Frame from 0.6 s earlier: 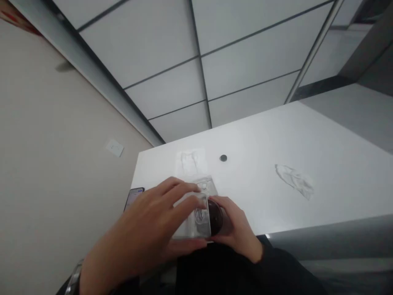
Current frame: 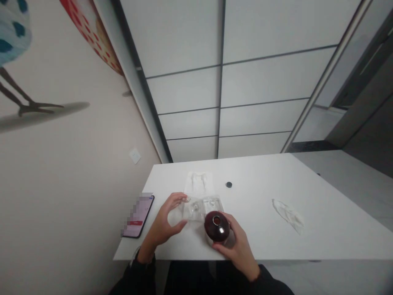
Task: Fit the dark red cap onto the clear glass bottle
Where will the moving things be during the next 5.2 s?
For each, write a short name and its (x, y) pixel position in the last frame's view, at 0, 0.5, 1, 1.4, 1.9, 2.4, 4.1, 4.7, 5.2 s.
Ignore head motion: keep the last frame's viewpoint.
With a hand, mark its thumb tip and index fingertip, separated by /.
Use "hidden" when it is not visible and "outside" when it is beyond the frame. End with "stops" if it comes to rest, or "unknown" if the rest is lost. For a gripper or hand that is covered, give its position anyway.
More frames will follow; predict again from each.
clear square glass bottle: (212, 205) (212, 205) (212, 205) (212, 205) (212, 207) (211, 209) (204, 227) (206, 224) (204, 223)
dark red round bottle: (217, 227) (217, 229) (233, 228) (236, 226) (238, 225) (239, 226) (233, 220) (233, 220) (227, 228)
left hand: (185, 216)/(185, 197) (188, 210)/(188, 198) (186, 212)/(186, 199) (184, 215)/(182, 195) (218, 220)/(214, 193) (214, 213)/(214, 191) (206, 231)/(202, 202) (210, 227)/(206, 209) (209, 225)/(205, 214)
right hand: (211, 242)/(217, 214) (214, 239)/(219, 214) (231, 234)/(236, 213) (232, 235)/(238, 213) (232, 240)/(237, 214) (233, 243)/(238, 215) (219, 279)/(216, 278) (237, 241)/(239, 201) (215, 246)/(219, 211)

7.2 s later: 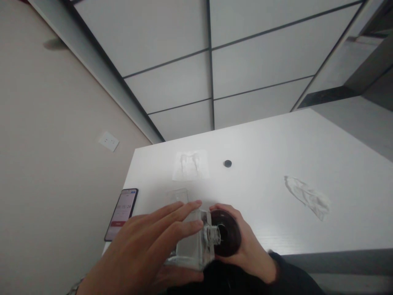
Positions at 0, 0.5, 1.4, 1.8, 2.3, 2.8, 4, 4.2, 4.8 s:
left hand: (202, 269)/(198, 226) (202, 268)/(199, 226) (206, 268)/(200, 226) (206, 265)/(203, 225) (206, 265)/(203, 226) (207, 271)/(203, 226) (205, 266)/(205, 225) (204, 267)/(204, 225) (204, 267)/(208, 222)

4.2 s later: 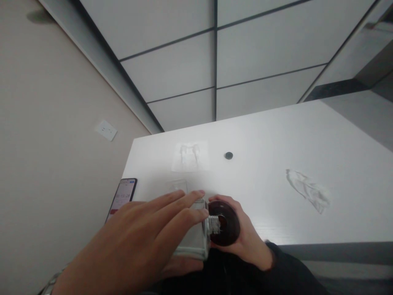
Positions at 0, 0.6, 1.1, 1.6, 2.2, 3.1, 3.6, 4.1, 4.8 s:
clear square glass bottle: (187, 230) (188, 229) (187, 229) (187, 229) (189, 228) (190, 228) (191, 228) (193, 228) (196, 229)
left hand: (202, 258)/(202, 216) (202, 257)/(207, 213) (200, 250)/(216, 192) (206, 256)/(205, 213) (203, 250)/(207, 211) (204, 250)/(208, 213) (204, 249)/(209, 214) (209, 247)/(211, 215) (209, 245)/(215, 215)

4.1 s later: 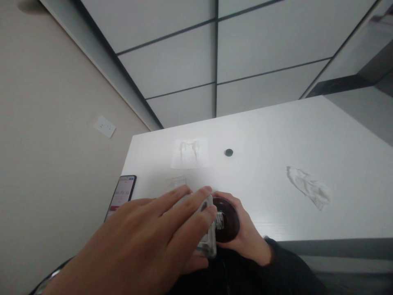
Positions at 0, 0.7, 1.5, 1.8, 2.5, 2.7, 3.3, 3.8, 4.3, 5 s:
left hand: (209, 245)/(211, 213) (208, 243)/(215, 213) (196, 235)/(217, 215) (196, 235)/(217, 221) (199, 233)/(218, 221) (198, 232)/(219, 219) (201, 233)/(222, 215) (200, 235)/(222, 215) (204, 233)/(216, 220) (206, 246)/(211, 221)

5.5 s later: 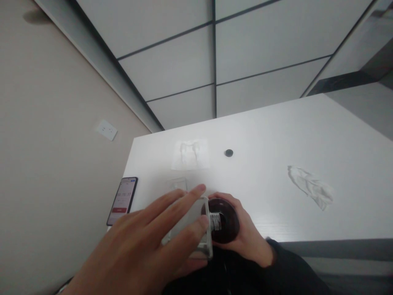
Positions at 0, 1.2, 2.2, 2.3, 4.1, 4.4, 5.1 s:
clear square glass bottle: (188, 227) (190, 228) (192, 228) (192, 228) hidden hidden (199, 228)
left hand: (196, 252)/(205, 222) (207, 259)/(214, 227) (211, 254)/(212, 212) (209, 251)/(212, 212) unknown

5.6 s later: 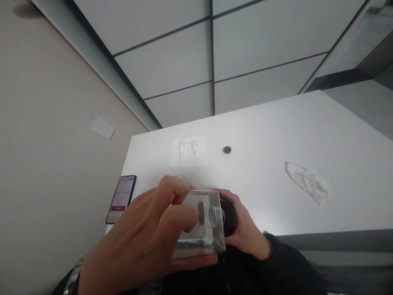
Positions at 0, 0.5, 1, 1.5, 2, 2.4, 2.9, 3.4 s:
dark red round bottle: (227, 216) (228, 215) (229, 216) (229, 216) (230, 222) (231, 225) (229, 217) (230, 215)
left hand: (212, 239)/(195, 223) (218, 240)/(200, 218) (215, 235)/(217, 206) (213, 235)/(198, 226) (214, 237)/(243, 193) (217, 241)/(247, 194) (222, 243)/(223, 206) (221, 245)/(223, 211)

